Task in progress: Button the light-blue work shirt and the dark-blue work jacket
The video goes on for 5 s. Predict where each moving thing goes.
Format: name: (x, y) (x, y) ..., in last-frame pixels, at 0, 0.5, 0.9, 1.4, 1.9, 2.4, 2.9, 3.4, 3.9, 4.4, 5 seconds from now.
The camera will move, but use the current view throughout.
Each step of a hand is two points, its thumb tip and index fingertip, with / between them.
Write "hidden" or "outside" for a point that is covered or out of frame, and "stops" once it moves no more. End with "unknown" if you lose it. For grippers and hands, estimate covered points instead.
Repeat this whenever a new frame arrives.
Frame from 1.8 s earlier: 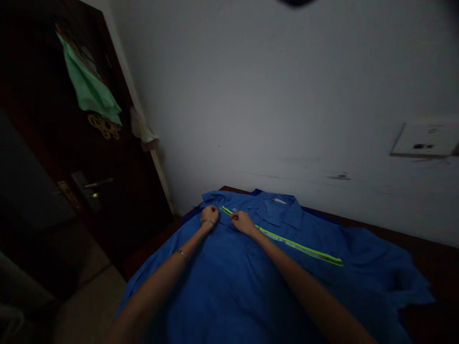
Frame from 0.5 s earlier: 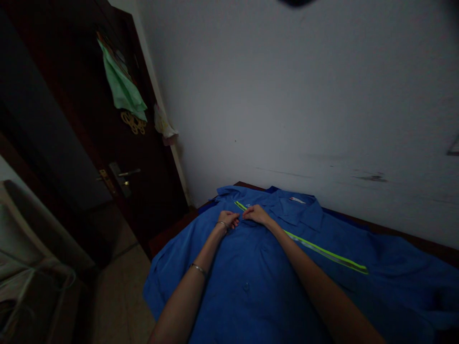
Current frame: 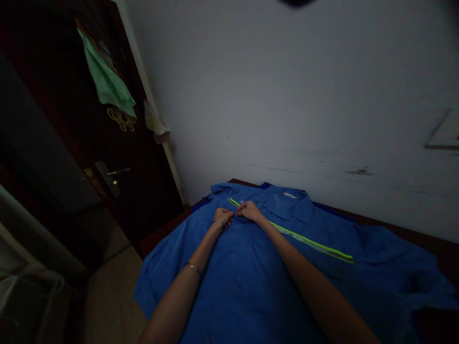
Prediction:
light-blue work shirt with reflective stripe: (247, 265) (249, 263) (249, 263) (249, 263) (249, 264) (249, 264) (248, 264) (249, 264) (248, 263) (250, 265) (258, 271)
left hand: (234, 213)/(233, 219) (233, 210)/(231, 216) (234, 209)/(230, 214) (235, 207)/(231, 214) (234, 205)/(231, 211) (231, 210)/(234, 207) (235, 213)/(238, 209) (235, 213)/(238, 212) (233, 213)/(237, 210) (222, 206)/(227, 202) (281, 235)/(288, 234)
right hand: (238, 214)/(237, 211) (238, 212)/(238, 207) (238, 212)/(238, 205) (235, 209)/(240, 200) (233, 212)/(234, 202) (237, 211)/(236, 204) (238, 212)/(236, 203) (238, 212)/(237, 204) (240, 211)/(239, 204) (267, 189)/(262, 187) (311, 242)/(303, 243)

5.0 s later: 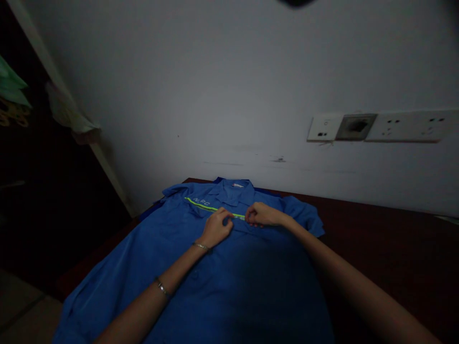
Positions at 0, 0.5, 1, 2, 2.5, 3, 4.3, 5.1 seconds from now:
left hand: (230, 221)/(235, 219) (246, 236)/(250, 233) (246, 234)/(248, 235) (246, 230)/(245, 230) (246, 229)/(244, 229) (246, 231)/(246, 229) (239, 222)/(239, 218) (244, 224)/(248, 218)
right hand: (251, 221)/(246, 223) (253, 230)/(255, 233) (248, 230)/(254, 235) (248, 227)/(258, 232) (248, 227)/(258, 231) (247, 227)/(251, 230) (249, 225)/(246, 225) (248, 221)/(247, 219)

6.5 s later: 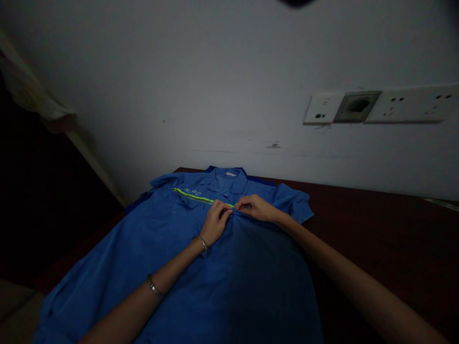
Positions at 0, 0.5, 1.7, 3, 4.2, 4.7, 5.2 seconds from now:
left hand: (231, 210)/(233, 212) (231, 212)/(234, 213) (232, 218)/(223, 209) (235, 219)/(226, 224) (235, 219)/(236, 216) (234, 213)/(238, 211) (230, 214)/(239, 208)
right hand: (239, 211)/(235, 213) (241, 213)/(237, 216) (240, 224)/(239, 217) (239, 220)/(238, 212) (240, 214)/(240, 207) (239, 221)/(238, 206) (239, 213)/(240, 208)

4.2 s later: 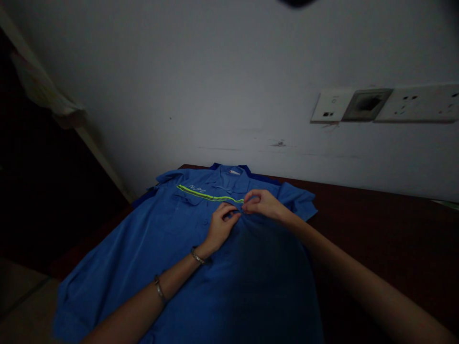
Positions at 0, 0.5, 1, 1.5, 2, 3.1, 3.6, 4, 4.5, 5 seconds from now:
left hand: (240, 215)/(241, 212) (239, 209)/(243, 208) (235, 209)/(243, 204) (235, 210)/(241, 208) (236, 208)/(234, 213) (241, 214)/(242, 214) (242, 213)/(243, 213) (243, 213)/(244, 215) (238, 210)/(238, 208) (209, 191)/(211, 195)
right hand: (245, 210)/(245, 203) (243, 216)/(243, 203) (244, 209)/(244, 204) (244, 211)/(245, 204) (245, 216)/(238, 206) (248, 210)/(245, 210) (248, 211)/(245, 211) (248, 210)/(245, 211) (254, 209)/(248, 205) (244, 234)/(233, 230)

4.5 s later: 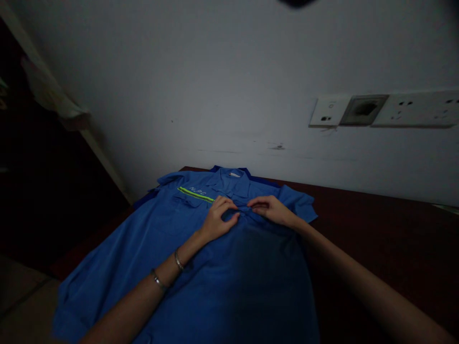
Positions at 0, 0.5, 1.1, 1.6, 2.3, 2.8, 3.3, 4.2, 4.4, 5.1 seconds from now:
light-blue work shirt with reflective stripe: (209, 252) (206, 250) (205, 246) (206, 243) (205, 242) (206, 243) stops
left hand: (237, 212)/(237, 210) (209, 193)/(211, 197) (215, 196)/(214, 201) (214, 197)/(215, 199) (216, 197)/(215, 202) (214, 198)/(215, 201) (215, 195)/(215, 197) (216, 202)/(214, 202) stops
right hand: (253, 211)/(247, 207) (243, 236)/(232, 231) (220, 200)/(221, 202) (217, 201)/(218, 201) (217, 200)/(218, 203) (217, 201)/(219, 202) (218, 199)/(218, 202) (217, 199)/(217, 200) stops

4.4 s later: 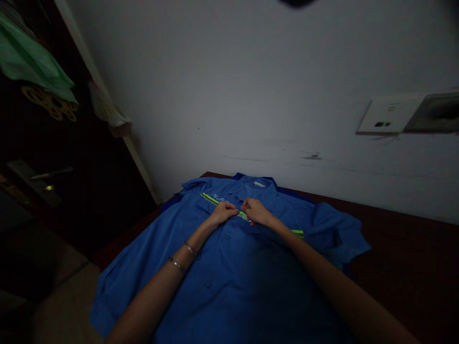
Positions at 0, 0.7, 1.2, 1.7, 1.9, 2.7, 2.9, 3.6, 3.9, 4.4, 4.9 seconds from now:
left hand: (239, 213)/(238, 214) (239, 210)/(238, 210) (235, 210)/(237, 210) (236, 209)/(239, 210) (237, 210)/(239, 210) (238, 206)/(239, 207) (237, 206)/(238, 206) (237, 209)/(239, 210) (236, 209)/(239, 209) (236, 207)/(238, 208) (237, 200)/(234, 207)
right hand: (242, 209)/(241, 210) (241, 208)/(240, 209) (240, 209)/(241, 209) (239, 207)/(241, 209) (240, 207)/(241, 209) (242, 205)/(242, 205) (242, 205)/(243, 204) (240, 206)/(241, 207) (241, 204)/(242, 207) (240, 203)/(243, 205) (243, 199)/(247, 198)

